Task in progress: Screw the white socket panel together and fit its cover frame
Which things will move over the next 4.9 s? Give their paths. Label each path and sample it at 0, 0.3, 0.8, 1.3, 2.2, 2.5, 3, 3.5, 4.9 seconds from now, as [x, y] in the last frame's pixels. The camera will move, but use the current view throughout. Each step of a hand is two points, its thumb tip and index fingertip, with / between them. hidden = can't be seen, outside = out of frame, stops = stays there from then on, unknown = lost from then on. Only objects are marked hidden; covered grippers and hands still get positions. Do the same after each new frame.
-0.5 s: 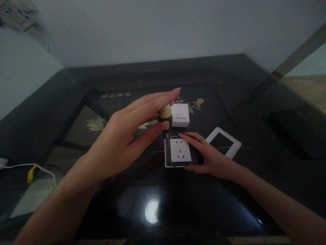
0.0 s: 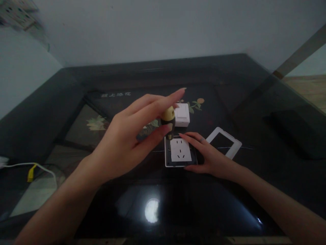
yellow and black screwdriver: [169, 123] [164, 124] [165, 123] [165, 123] [164, 127] [170, 125] [169, 129] [167, 128] [161, 109]
left hand: [170, 128]/[191, 96] [174, 129]/[182, 110] [174, 126]/[177, 109] [172, 124]/[179, 108] [177, 131]/[182, 119] [174, 134]/[190, 108] [174, 140]/[192, 116] [175, 138]/[188, 114] [162, 123]/[170, 99]

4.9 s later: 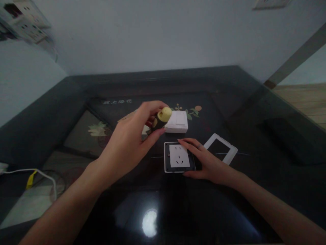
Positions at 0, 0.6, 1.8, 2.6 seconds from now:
yellow and black screwdriver: [161, 118] [171, 137] [177, 139] hidden
white socket panel with dark backing: [179, 157] [179, 157] [181, 151] [183, 145]
left hand: [162, 130]/[169, 109] [164, 139]/[169, 134] [167, 153]/[182, 148] [178, 141]/[183, 142]
right hand: [185, 173]/[177, 141] [183, 175]/[175, 147] [187, 159]/[178, 150] [192, 147]/[188, 131]

